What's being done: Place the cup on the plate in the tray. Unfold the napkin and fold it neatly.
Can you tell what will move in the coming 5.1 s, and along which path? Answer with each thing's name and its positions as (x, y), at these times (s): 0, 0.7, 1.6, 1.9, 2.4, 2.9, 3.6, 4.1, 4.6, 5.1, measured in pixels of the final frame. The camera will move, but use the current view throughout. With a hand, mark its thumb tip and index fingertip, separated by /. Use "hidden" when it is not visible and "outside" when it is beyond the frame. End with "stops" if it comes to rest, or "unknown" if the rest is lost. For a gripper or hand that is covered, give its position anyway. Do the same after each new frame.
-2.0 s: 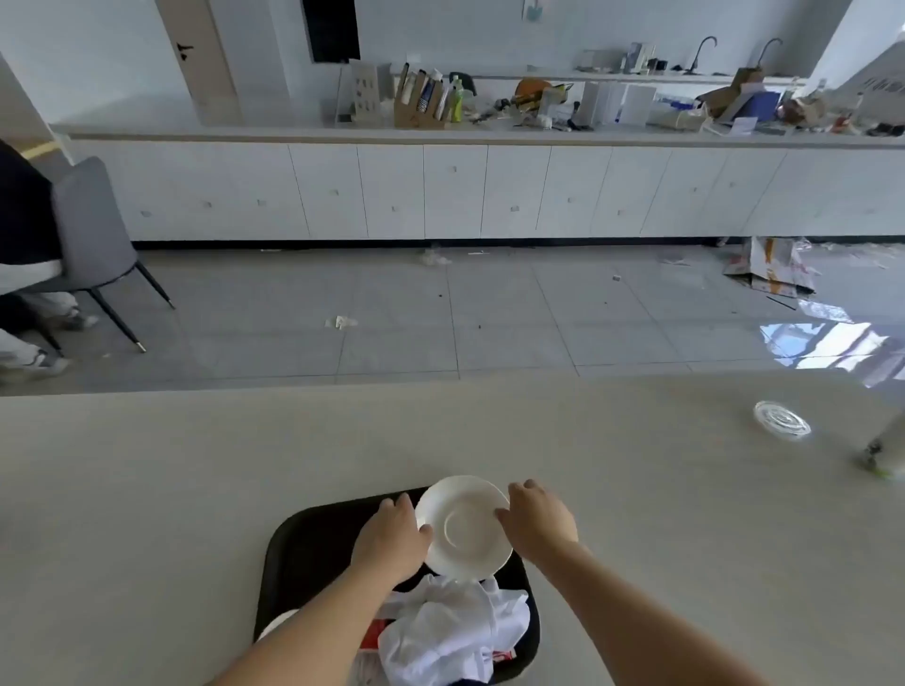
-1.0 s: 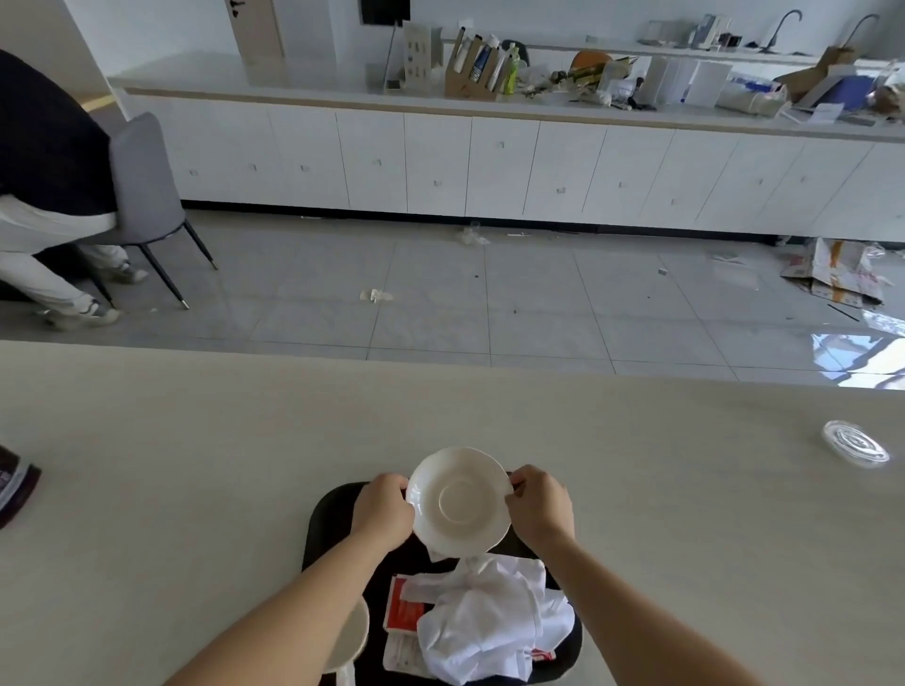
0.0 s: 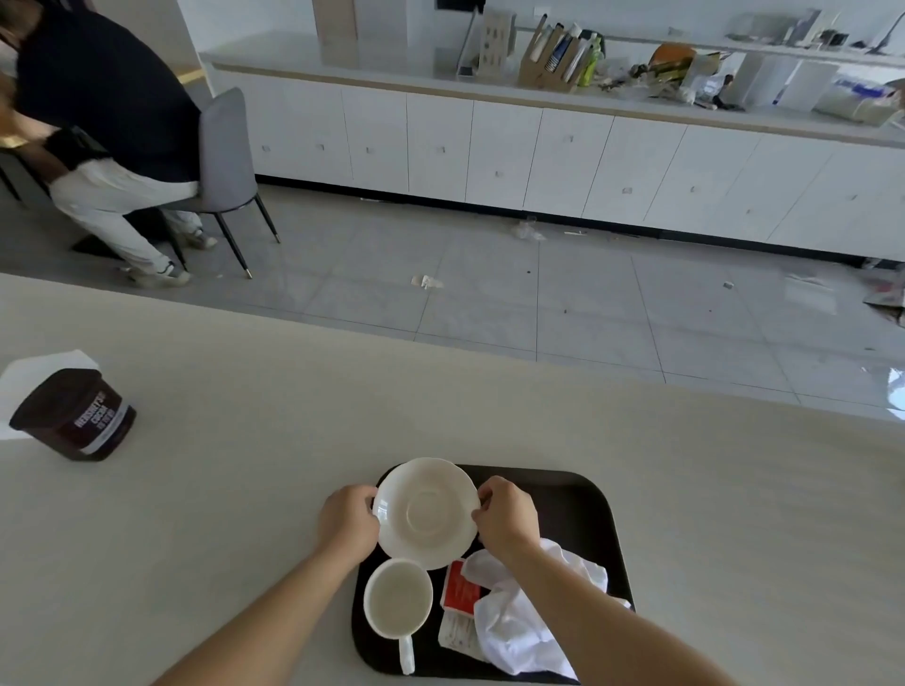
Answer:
white cup with handle: (397, 600) (397, 600) (396, 600) (403, 600) (435, 504) (423, 495) (421, 497) stops
white cloth napkin: (527, 615) (527, 615) (527, 615) (527, 615) (527, 615) (527, 615) (527, 615) (527, 615) (538, 613) (559, 609)
left hand: (360, 522)/(371, 522) (362, 531)/(382, 522) (339, 558)/(331, 518) (338, 560)/(331, 522) (338, 560)/(332, 520) (338, 560)/(332, 520) (340, 562)/(333, 519) (337, 566)/(329, 532) (510, 626)/(499, 582) (531, 603)/(536, 601)
right hand: (482, 513)/(477, 504) (471, 517)/(469, 497) (390, 647)/(426, 661) (412, 638)/(432, 662) (444, 537)/(455, 566) (425, 522)/(439, 553) (410, 524)/(424, 554) (470, 535)/(467, 546) (551, 578)/(558, 532) (582, 584)/(571, 563)

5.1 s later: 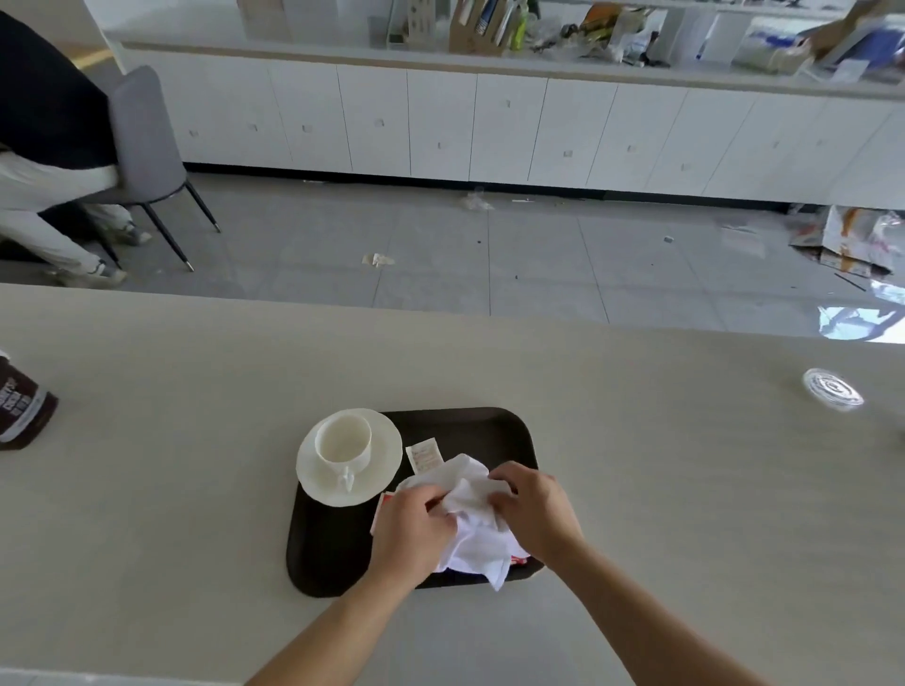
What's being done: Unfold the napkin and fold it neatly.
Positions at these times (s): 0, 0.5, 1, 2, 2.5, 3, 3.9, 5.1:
white cloth napkin: (471, 516) (676, 441) (777, 466) (707, 496) (696, 509) (684, 514) (707, 502) (717, 486)
left hand: (445, 514)/(450, 513) (619, 445)/(623, 416) (657, 468)/(624, 428) (585, 460)/(575, 453) (670, 492)/(617, 462) (649, 511)/(616, 461) (621, 433)/(605, 426) (609, 376)/(613, 350)
right hand: (496, 496)/(487, 480) (713, 418)/(717, 420) (798, 442)/(804, 430) outside/(891, 513) (740, 492)/(757, 517) (687, 399)/(694, 403) (720, 484)/(725, 445) (724, 480)/(729, 441)

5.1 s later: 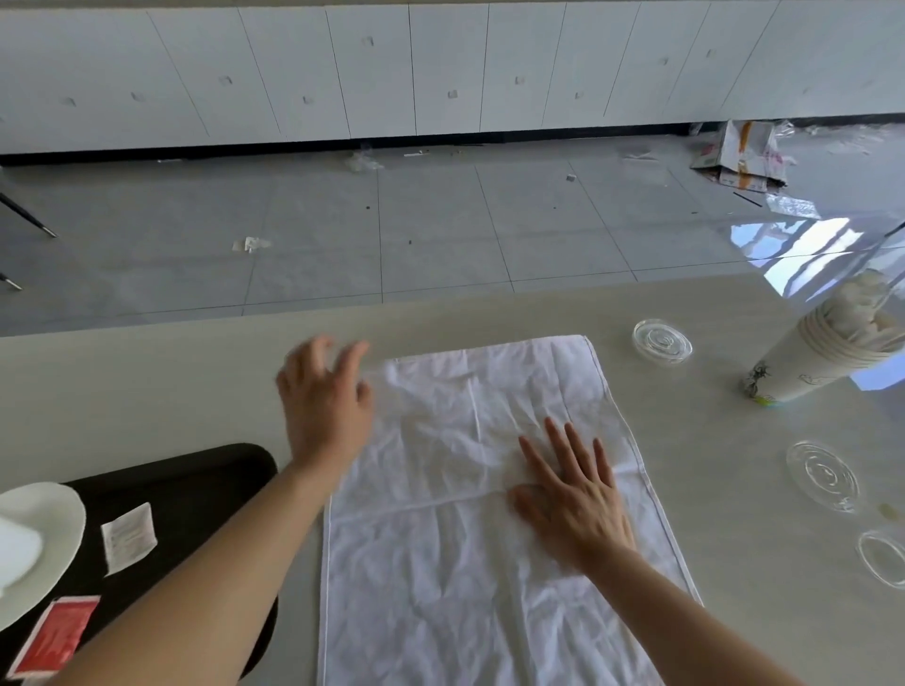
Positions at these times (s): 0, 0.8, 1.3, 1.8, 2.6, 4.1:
white cloth napkin: (484, 509) (478, 509) (478, 509) (485, 518) (494, 531) (486, 464)
left hand: (358, 386)/(358, 351) (414, 540)/(406, 484) outside/(391, 652) (346, 680)/(348, 684) (323, 572)/(325, 550) (342, 388)/(340, 403)
right hand: (518, 487)/(528, 434) (556, 518)/(574, 466) (635, 663)/(638, 625) (674, 674)/(679, 679) (652, 549)/(649, 537) (601, 382)/(601, 383)

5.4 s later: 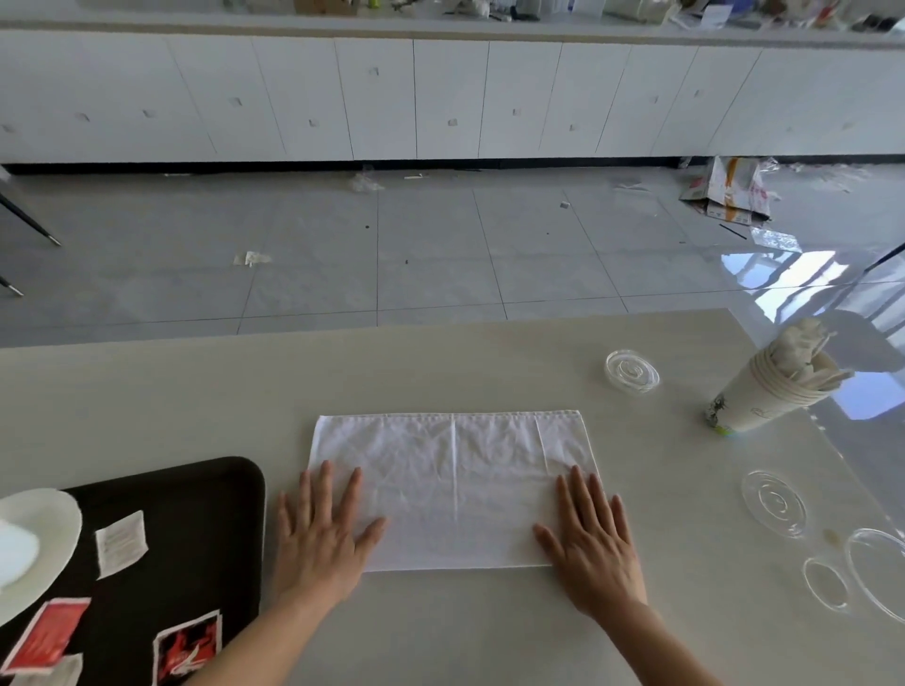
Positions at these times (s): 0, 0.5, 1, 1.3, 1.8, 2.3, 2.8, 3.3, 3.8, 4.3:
white cloth napkin: (455, 489) (464, 505) (467, 513) (482, 518) (536, 498) (536, 487) (539, 493) (552, 499) (541, 501) (534, 514)
left hand: (377, 516)/(346, 473) (344, 563)/(307, 551) (332, 532)/(330, 536) (384, 489)/(388, 491) (519, 467)/(526, 458) (619, 520)/(635, 510) (629, 570)/(643, 553) (549, 509)/(552, 485) (517, 480)/(496, 424) (527, 487)/(499, 433)
right hand: (543, 524)/(569, 476) (554, 542)/(581, 488) (541, 539)/(557, 484) (504, 480)/(513, 469) (503, 407)/(512, 418) (580, 424)/(586, 433) (593, 438)/(597, 445) (593, 463)/(601, 437) (611, 510)/(612, 478) (622, 545)/(610, 516)

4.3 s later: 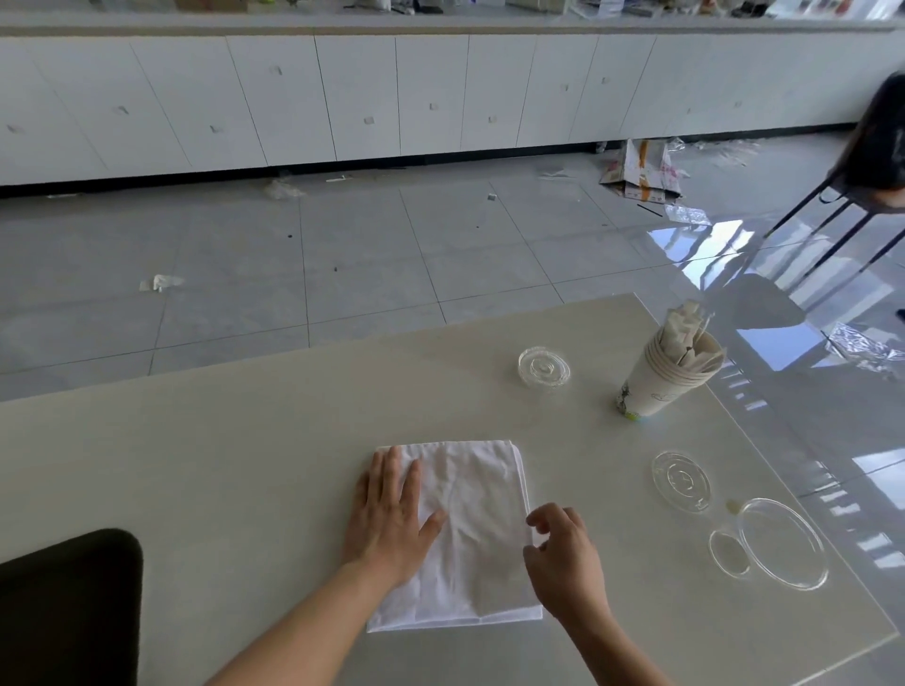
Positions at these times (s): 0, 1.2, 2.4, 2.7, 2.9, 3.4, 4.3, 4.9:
white cloth napkin: (455, 532) (428, 543) (434, 589) (446, 596) (445, 605) (434, 583) stops
left hand: (442, 507)/(411, 453) (402, 667)/(395, 602) outside/(381, 621) (359, 645)/(359, 632) (360, 639)/(350, 648) (351, 600)/(342, 634) (412, 602)/(390, 543) (413, 605)/(388, 545)
right hand: (539, 553)/(526, 524) (493, 618)/(489, 550) (523, 610)/(522, 616) (533, 595)/(534, 607) (523, 573)/(521, 567) (492, 520)/(493, 511) (448, 558)/(463, 497) (455, 559)/(474, 502)

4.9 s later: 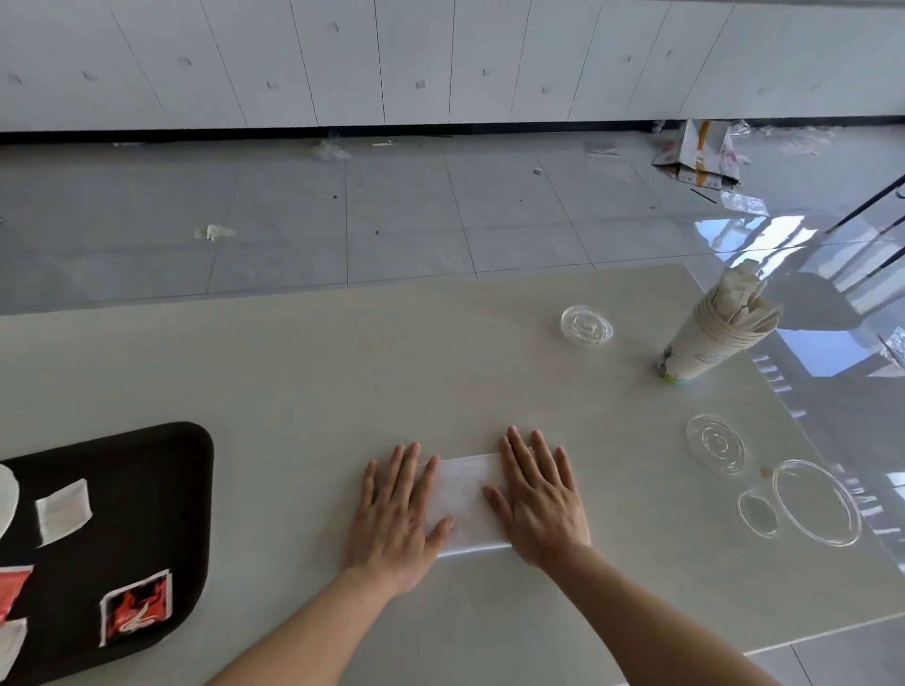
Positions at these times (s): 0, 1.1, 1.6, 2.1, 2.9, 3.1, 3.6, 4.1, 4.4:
white cloth napkin: (467, 504) (448, 512) (449, 509) (440, 513) (472, 517) (474, 513) (477, 517) (472, 533) (466, 529)
left hand: (447, 519)/(426, 468) (394, 531)/(362, 530) (385, 540)/(359, 531) (373, 538)/(372, 529) (466, 544)/(478, 535) (486, 561)/(500, 541) (496, 599)/(497, 590) (467, 601)/(472, 592) (485, 589)/(472, 535)
right hand: (488, 485)/(509, 438) (428, 487)/(429, 470) (457, 565)/(450, 561) (510, 521)/(510, 495) (493, 464)/(514, 514) (498, 496)/(508, 501) (522, 513)/(518, 520) (508, 521)/(514, 525) (512, 535)/(480, 481)

